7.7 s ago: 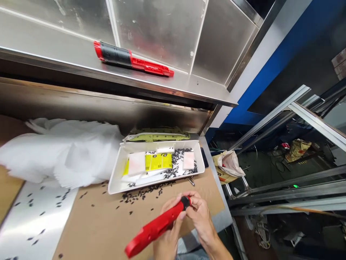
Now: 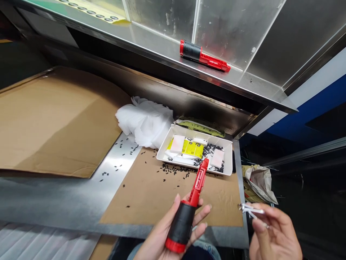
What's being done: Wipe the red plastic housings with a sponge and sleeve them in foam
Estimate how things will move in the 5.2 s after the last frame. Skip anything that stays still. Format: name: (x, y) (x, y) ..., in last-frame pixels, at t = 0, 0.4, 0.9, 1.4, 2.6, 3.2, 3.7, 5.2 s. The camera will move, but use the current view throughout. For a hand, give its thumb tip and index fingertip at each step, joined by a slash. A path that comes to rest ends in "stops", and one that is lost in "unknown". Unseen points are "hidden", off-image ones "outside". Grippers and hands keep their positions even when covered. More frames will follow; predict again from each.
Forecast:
red and black plastic housing: (189, 206) (178, 202) (174, 220) (172, 234) (183, 205) (179, 199) (178, 199) (183, 201)
pinkish white sponge: (217, 158) (217, 158) (217, 158) (215, 159) (199, 185) (200, 179) (193, 184) (198, 191)
small metal clippers: (251, 211) (223, 193) (217, 189) stops
left hand: (185, 196)/(198, 195) (174, 198)/(185, 196) unknown
right hand: (248, 214)/(256, 208) (221, 195)/(221, 188) (224, 153)/(230, 151) (211, 159)/(218, 150) (193, 203)/(189, 191) (195, 197)/(191, 184) (190, 199)/(185, 186) (195, 208)/(189, 194)

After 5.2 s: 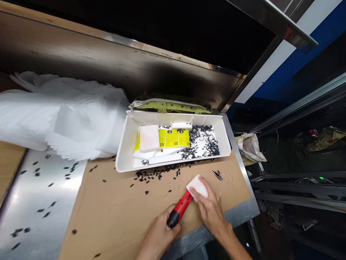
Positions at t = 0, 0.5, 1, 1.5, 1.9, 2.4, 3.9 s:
red and black plastic housing: (182, 205) (184, 208) (185, 210) (177, 202) (175, 205) (177, 202) (172, 197)
pinkish white sponge: (197, 187) (191, 195) (208, 192) (201, 179) (200, 190) (197, 179) (192, 185)
left hand: (181, 225)/(182, 217) (175, 223)/(176, 211) (172, 222)/(175, 200) (175, 200)/(175, 198) (173, 198)/(173, 198) (177, 200)/(176, 197) (169, 193)/(161, 207)
right hand: (199, 207)/(187, 196) (195, 210)/(184, 198) (209, 195)/(203, 182) (201, 194)/(194, 182) (200, 193)/(191, 182) (201, 194)/(190, 188) (187, 201)/(184, 184)

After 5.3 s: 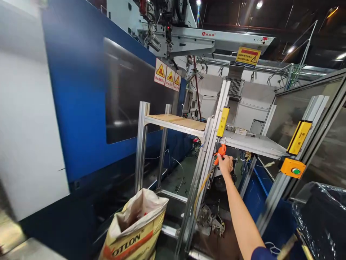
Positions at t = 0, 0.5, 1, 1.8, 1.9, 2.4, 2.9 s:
red and black plastic housing: hidden hidden (192, 218) (189, 221) (188, 221) (186, 233) (175, 235)
orange air blow gun: (221, 152) (260, 158) (249, 183) (228, 231) (228, 236) (225, 221) (221, 227)
right hand: (219, 155)/(223, 157) (254, 161)/(251, 155) unknown

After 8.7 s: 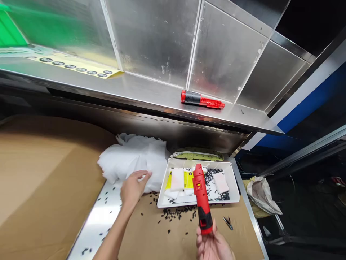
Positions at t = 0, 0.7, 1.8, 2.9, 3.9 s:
red and black plastic housing: (202, 199) (203, 215) (191, 226) outside outside
white foam sleeve: (142, 168) (160, 186) (175, 208) outside outside
left hand: (151, 172)/(149, 175) (164, 199)/(161, 197) (185, 236)/(187, 210) outside outside
right hand: (212, 223)/(199, 228) (217, 244)/(201, 248) (212, 258)/(219, 236) outside outside

